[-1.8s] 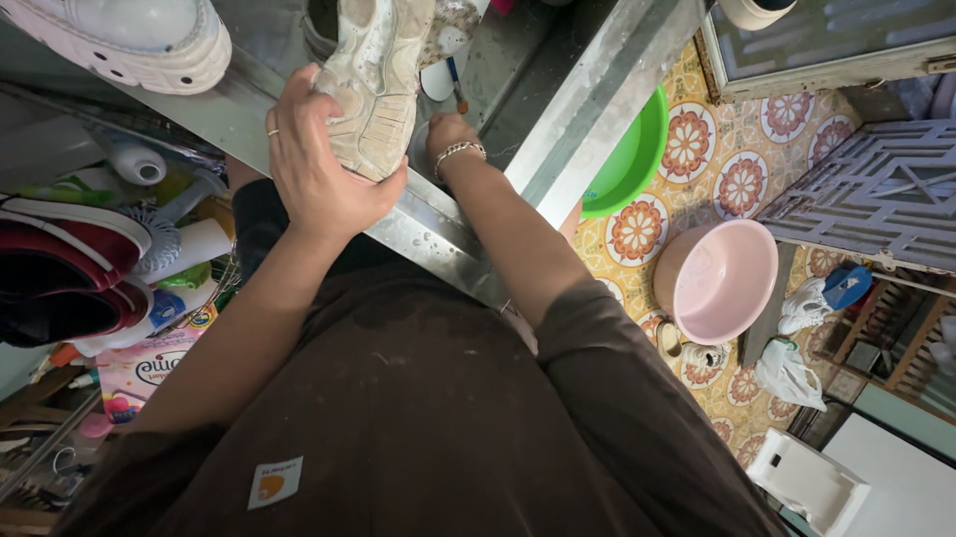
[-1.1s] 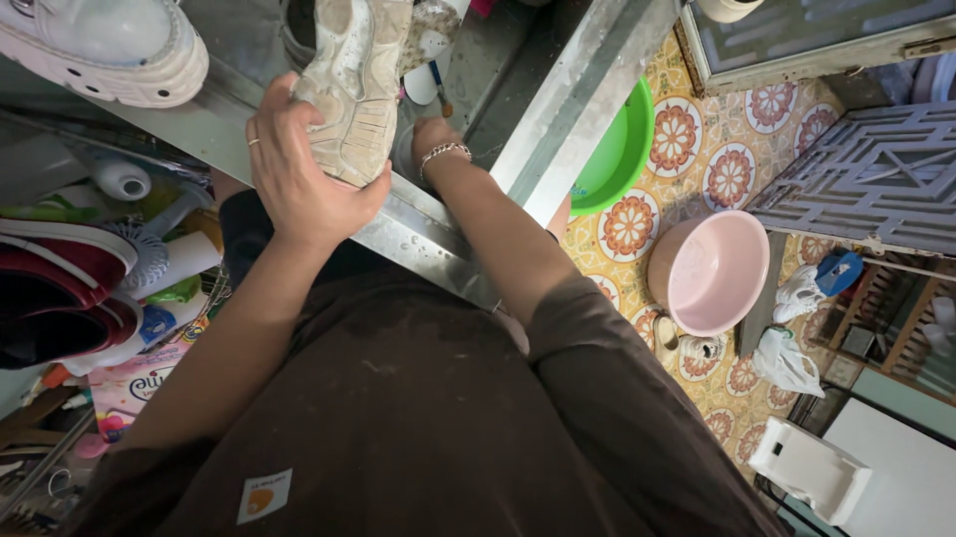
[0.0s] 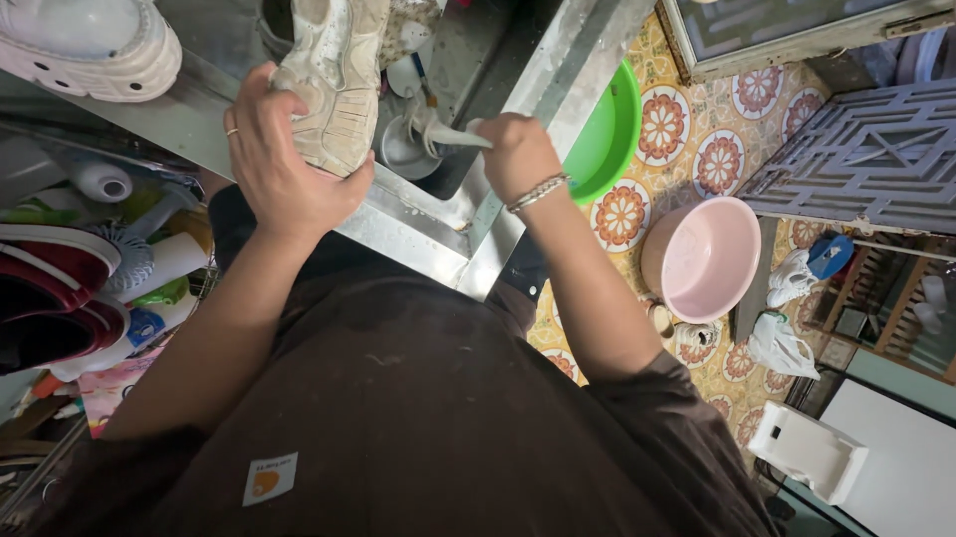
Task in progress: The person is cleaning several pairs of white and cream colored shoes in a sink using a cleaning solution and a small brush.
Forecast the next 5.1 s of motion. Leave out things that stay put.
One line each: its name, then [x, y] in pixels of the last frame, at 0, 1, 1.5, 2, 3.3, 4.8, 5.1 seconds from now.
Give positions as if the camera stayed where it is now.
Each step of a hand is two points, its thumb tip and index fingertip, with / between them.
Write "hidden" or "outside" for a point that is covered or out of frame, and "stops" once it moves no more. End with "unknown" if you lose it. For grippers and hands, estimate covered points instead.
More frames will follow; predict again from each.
cream sneaker with gold markings: [335, 82] [344, 83] [357, 74] [357, 74] [448, 100] [349, 155] [391, 129]
white scrub brush with blue bristles: [456, 136] [467, 144] [467, 165] [506, 139] [577, 153] [464, 156] [524, 185]
off-white shoelace: [421, 122] [429, 128] [432, 164] [373, 107] hidden hidden hidden
left hand: [357, 151]/[298, 111] [363, 157]/[340, 94] [413, 155]/[434, 146] [376, 118]/[371, 93] [353, 171]/[389, 156] [395, 215]/[389, 203] [415, 207]/[376, 126]
right hand: [489, 143]/[477, 137] [504, 164]/[486, 149] [501, 180]/[485, 162] [546, 166]/[545, 145] [524, 179]/[528, 173] [427, 214]/[429, 193] [447, 219]/[475, 209]

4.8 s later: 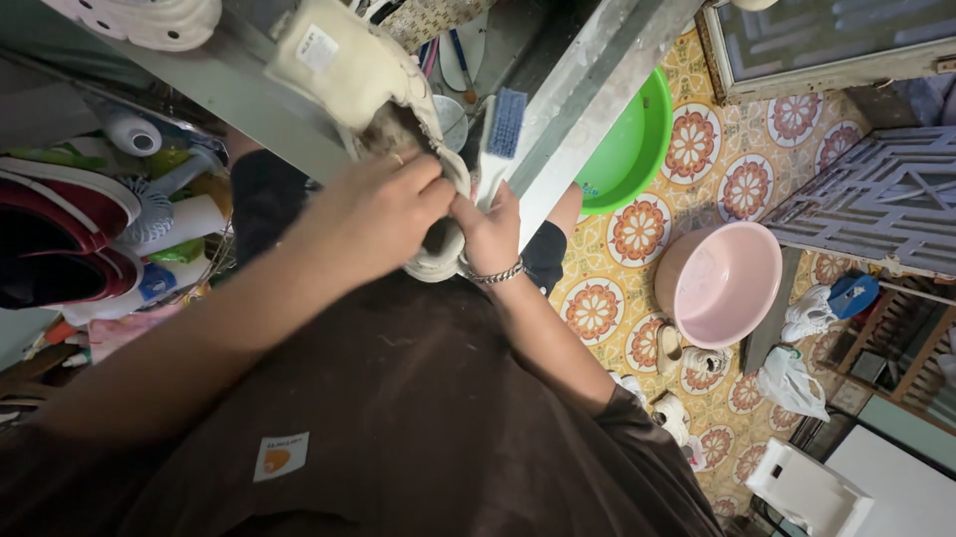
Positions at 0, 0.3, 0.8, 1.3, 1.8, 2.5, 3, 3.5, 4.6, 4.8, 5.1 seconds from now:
cream sneaker with gold markings: [385, 131] [431, 110] [491, 96] [497, 104] [517, 103] [610, 150] [415, 103] [358, 146] [418, 163] [427, 163] [427, 164]
white scrub brush with blue bristles: [497, 149] [555, 184] [582, 221] [557, 219] [580, 201] [682, 220] [537, 165] hidden [517, 151] [500, 157] [499, 167]
patterned beige insole: [391, 131] hidden hidden hidden [487, 152] [394, 4] [396, 9] [398, 15] hidden hidden hidden
left hand: [423, 198]/[419, 185] [443, 193]/[415, 107] [507, 171]/[474, 90] [504, 174]/[500, 125] [510, 143]/[503, 119] [422, 5]/outside [404, 85]/[408, 69] [377, 106]/[364, 88] [455, 176]/[449, 131] [455, 159]/[463, 127] [456, 159]/[457, 123]
right hand: [453, 202]/[457, 182] [473, 210]/[502, 203] [490, 201]/[525, 221] [481, 218]/[522, 184] [513, 219]/[550, 175] [615, 223]/[625, 213] [489, 175]/[501, 148] [442, 129]/[447, 107] [521, 195]/[517, 142] [492, 198]/[503, 149] [494, 193]/[520, 147]

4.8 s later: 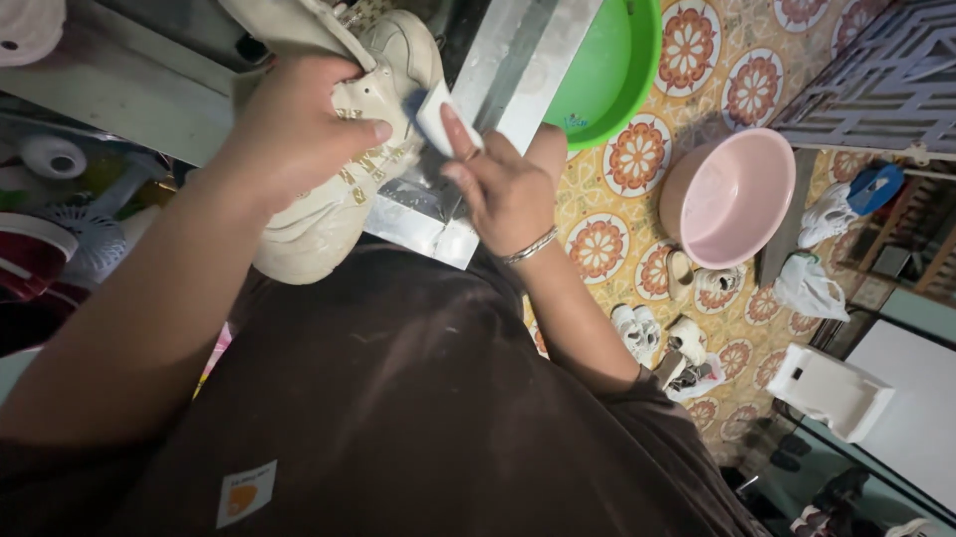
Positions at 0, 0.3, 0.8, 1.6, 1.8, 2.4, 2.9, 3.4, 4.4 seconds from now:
cream sneaker with gold markings: [356, 149] [356, 150] [353, 150] [358, 145] [356, 145] [368, 144] [365, 142] [369, 145] [387, 153]
white scrub brush with blue bristles: [442, 124] [444, 135] [450, 117] [445, 121] [417, 157] [422, 151] [432, 142] [482, 110] [495, 114]
left hand: [392, 136]/[395, 96] [394, 136]/[387, 92] [399, 162]/[385, 92] [392, 161]/[373, 82] [389, 162]/[375, 81] [400, 150]/[393, 105] [399, 163]/[384, 80] [399, 176]/[397, 101] [402, 196]/[424, 117]
right hand: [445, 172]/[443, 114] [445, 166]/[462, 108] [440, 155]/[458, 87] [452, 164]/[444, 135] [442, 176]/[441, 156] [433, 168]/[434, 123] [451, 173]/[439, 132] [471, 165]/[468, 122] [486, 155]/[492, 108]

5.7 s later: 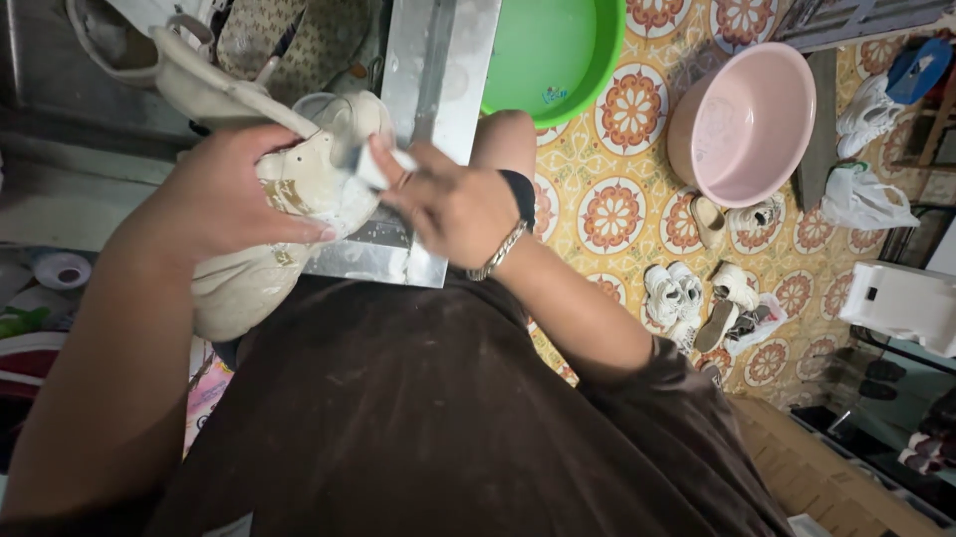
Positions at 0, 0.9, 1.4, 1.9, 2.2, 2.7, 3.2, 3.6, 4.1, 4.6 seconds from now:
cream sneaker with gold markings: [299, 197] [297, 190] [305, 190] [300, 192] [294, 189] [290, 187] [284, 182] [292, 185] [293, 183] [305, 178]
white scrub brush with blue bristles: [373, 164] [369, 143] [374, 132] [409, 117] [404, 117] [379, 171] [358, 182] [380, 133] [367, 170] [347, 180]
left hand: [331, 237]/[329, 154] [329, 228]/[327, 146] [344, 226]/[335, 143] [335, 219]/[327, 139] [330, 220]/[326, 144] [328, 211]/[317, 137] [322, 174]/[307, 119] [328, 177]/[309, 114] [318, 159]/[298, 106] [313, 137]/[303, 101]
right hand: [398, 173]/[389, 131] [390, 157]/[381, 120] [391, 173]/[377, 136] [406, 168]/[396, 127] [406, 171]/[389, 129] [392, 191]/[372, 146] [388, 197]/[363, 150] [387, 182]/[365, 131] [373, 208]/[359, 161] [360, 203]/[354, 151]

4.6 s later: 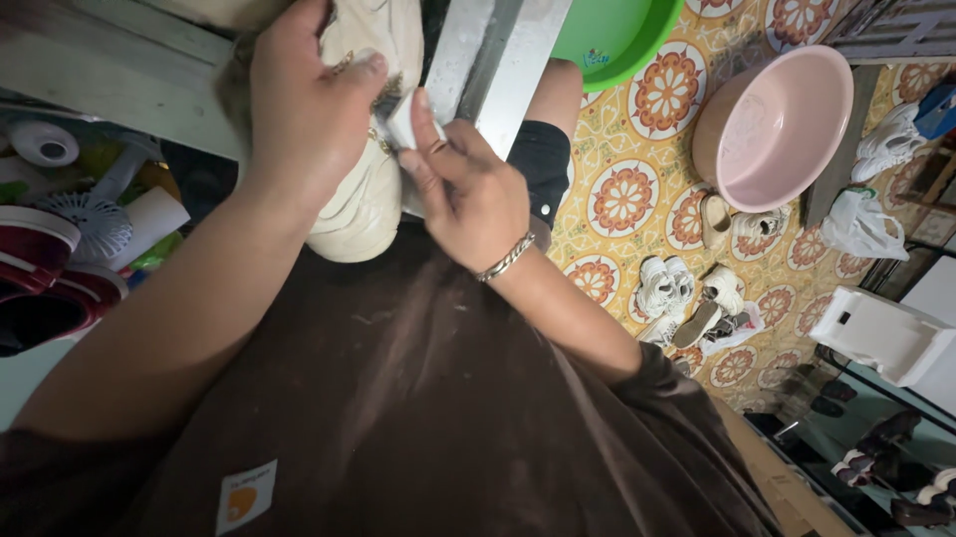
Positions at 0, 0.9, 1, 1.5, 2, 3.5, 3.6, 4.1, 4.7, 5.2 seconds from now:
cream sneaker with gold markings: [361, 107] [362, 111] [365, 111] [351, 113] [352, 112] [352, 113] [352, 113] [333, 106] [298, 98] [299, 107]
white scrub brush with blue bristles: [406, 119] [425, 102] [431, 92] [425, 62] [403, 103] [427, 114] [412, 126] [416, 114] [371, 127] [403, 103]
left hand: [381, 61]/[379, 12] [375, 61]/[372, 9] [374, 60]/[374, 7] [367, 61]/[368, 8] [368, 63]/[367, 9] [369, 66]/[369, 7] [368, 63]/[369, 5] [351, 59]/outside [327, 64]/[314, 1] [330, 71]/outside
right hand: [415, 148]/[422, 87] [427, 138]/[434, 78] [426, 136]/[432, 74] [423, 113]/[422, 48] [421, 128]/[413, 61] [419, 159]/[417, 111] [413, 167]/[410, 113] [407, 166]/[395, 117] [380, 169]/[358, 124] [399, 152]/[379, 114]

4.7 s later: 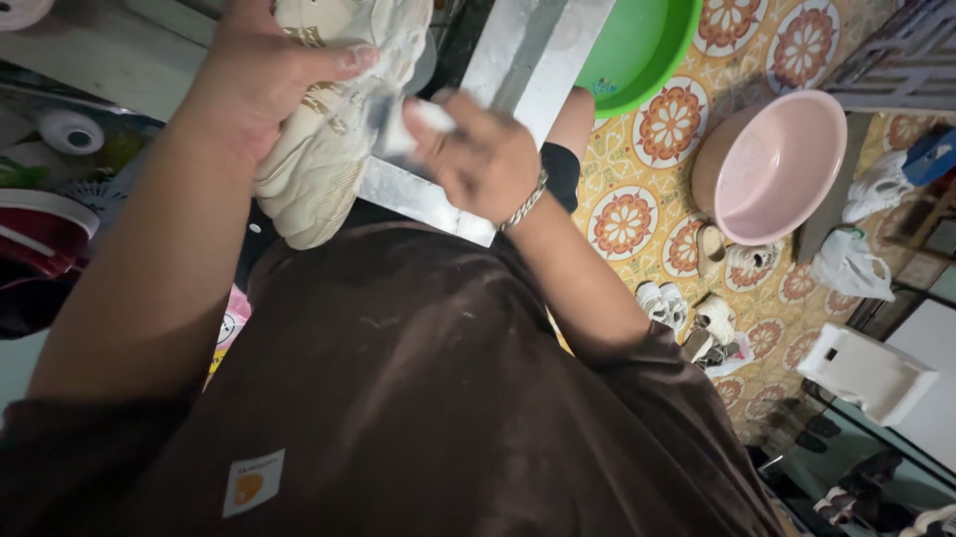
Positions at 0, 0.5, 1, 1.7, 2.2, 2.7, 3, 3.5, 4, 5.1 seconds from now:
cream sneaker with gold markings: [336, 92] [336, 101] [340, 106] [361, 113] [391, 119] [398, 117] [389, 110] [368, 83] [374, 82] [377, 78]
white scrub brush with blue bristles: [403, 125] [435, 105] [402, 146] [454, 106] [458, 125] [415, 174] [437, 151] [454, 131] [464, 127] [450, 134]
left hand: [367, 62]/[360, 1] [370, 69]/outside [374, 77]/outside [404, 88]/[393, 40] [430, 74]/[420, 43] [425, 61]/[410, 25] [394, 220]/[391, 158] [435, 196]/[410, 136] [442, 187]/[415, 135] [426, 202]/[414, 119]
right hand: [407, 167]/[393, 121] [426, 152]/[412, 113] [420, 162]/[405, 120] [442, 161]/[438, 110] [461, 180]/[444, 136] [433, 202]/[422, 156] [444, 187]/[440, 129] [452, 182]/[449, 127] [462, 177]/[455, 134] [444, 180]/[439, 131]

